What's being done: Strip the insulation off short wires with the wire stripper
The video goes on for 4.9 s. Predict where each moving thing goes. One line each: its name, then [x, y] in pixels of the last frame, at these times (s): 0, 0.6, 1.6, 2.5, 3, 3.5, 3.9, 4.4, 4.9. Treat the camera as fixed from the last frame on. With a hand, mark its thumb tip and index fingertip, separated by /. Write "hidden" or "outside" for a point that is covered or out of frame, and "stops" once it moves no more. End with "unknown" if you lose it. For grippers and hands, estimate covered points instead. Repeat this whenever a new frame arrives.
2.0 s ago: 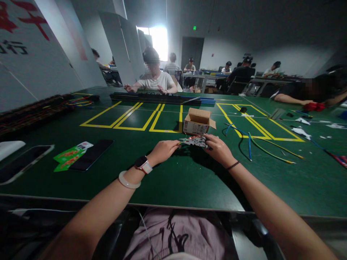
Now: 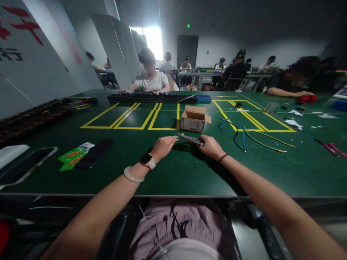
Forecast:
short yellow-green wire with frayed copper end: [178, 136] [177, 140] [176, 141] [175, 142] [175, 144] [177, 144] [180, 143] [178, 141] [177, 141]
left hand: [177, 141]/[179, 138] [177, 141]/[177, 144] [178, 143]/[176, 146] [178, 142]/[180, 147] [179, 143]/[180, 146] [181, 145]/[182, 148] [183, 146]/[184, 150] [181, 143]/[181, 148] [180, 141]/[181, 146]
right hand: [199, 144]/[199, 144] [199, 142]/[197, 137] [199, 144]/[195, 135] [201, 141]/[199, 137] [198, 140]/[193, 133] [198, 141]/[194, 138] [200, 144]/[194, 140] [199, 142]/[195, 138] [197, 143]/[200, 144]

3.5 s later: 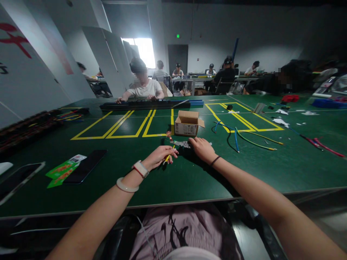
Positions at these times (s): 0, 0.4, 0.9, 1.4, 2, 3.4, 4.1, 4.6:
right hand: [193, 145]/[189, 142] [195, 148]/[189, 144] [194, 146]/[190, 142] [192, 147]/[195, 147] [192, 149]/[192, 145] [194, 145]/[189, 140] [192, 148]/[191, 148] [194, 145]/[193, 143]

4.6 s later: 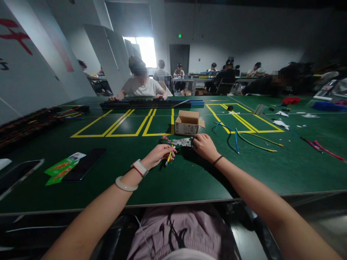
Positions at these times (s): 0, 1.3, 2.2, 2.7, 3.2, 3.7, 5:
metal wire stripper: [187, 142] [189, 143] [194, 139] [197, 143] [197, 145] [198, 138] [199, 142]
short yellow-green wire with frayed copper end: [171, 149] [170, 149] [166, 145] [166, 142] [165, 141] [164, 140] hidden
left hand: [177, 148]/[176, 152] [176, 148]/[177, 151] [171, 143]/[173, 146] [168, 141]/[172, 144] [168, 141]/[172, 144] [166, 138]/[170, 142] unknown
right hand: [194, 146]/[193, 143] [195, 145]/[194, 145] [199, 142]/[199, 141] [206, 142]/[202, 139] [203, 144]/[202, 141] [200, 138]/[204, 143] [205, 146]/[205, 146]

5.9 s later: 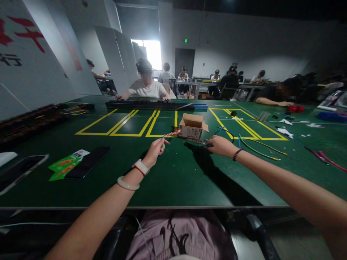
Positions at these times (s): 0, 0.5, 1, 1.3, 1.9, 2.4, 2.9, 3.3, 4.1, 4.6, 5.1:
metal wire stripper: [202, 143] [200, 146] [198, 145] [198, 144] [197, 145] [195, 145] [198, 138] [210, 123] [210, 127] [198, 131] [189, 135]
right hand: [208, 148]/[208, 146] [205, 149]/[206, 149] [202, 149]/[204, 149] [201, 148]/[204, 150] [199, 149]/[202, 151] [198, 150]/[200, 148] [203, 143]/[207, 143] [212, 128]/[215, 129] [213, 130]/[215, 130] [198, 136]/[200, 137] [193, 142]/[192, 138]

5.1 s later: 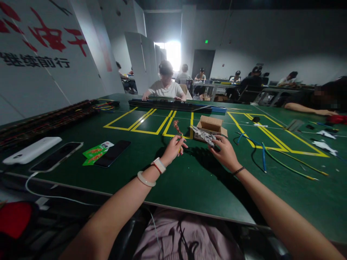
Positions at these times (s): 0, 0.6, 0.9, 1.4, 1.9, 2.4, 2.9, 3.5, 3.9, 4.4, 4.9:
metal wire stripper: [208, 138] [206, 144] [205, 145] [206, 147] [205, 150] [206, 150] [204, 146] [203, 146] [202, 146] [202, 148] [206, 152]
right hand: [211, 146]/[210, 142] [211, 153]/[208, 147] [211, 154]/[207, 148] [209, 155]/[208, 150] [208, 156]/[211, 156] [206, 156]/[209, 156] [207, 155]/[209, 152] [207, 156]/[207, 150] [206, 157]/[205, 148] [203, 155]/[203, 154] [209, 153]/[205, 155]

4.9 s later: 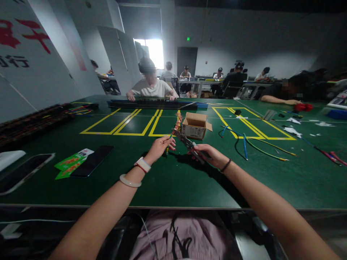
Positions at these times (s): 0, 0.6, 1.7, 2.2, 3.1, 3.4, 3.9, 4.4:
metal wire stripper: [192, 147] [195, 144] [192, 147] [193, 146] [200, 134] [201, 131] [199, 137] [195, 137]
short yellow-green wire with frayed copper end: [172, 136] [173, 135] [172, 135] [163, 132] [172, 138] stops
left hand: [175, 139]/[175, 143] [172, 139]/[175, 141] [168, 141]/[171, 141] [162, 134]/[164, 140] [172, 140]/[175, 143] [172, 139]/[176, 143] [173, 140]/[172, 145] [170, 138]/[169, 145]
right hand: [195, 148]/[191, 151] [196, 150]/[194, 148] [197, 149]/[193, 151] [194, 152]/[195, 154] [201, 140]/[201, 143] [204, 136]/[201, 140] [199, 144]/[202, 145] [201, 145]/[202, 141]

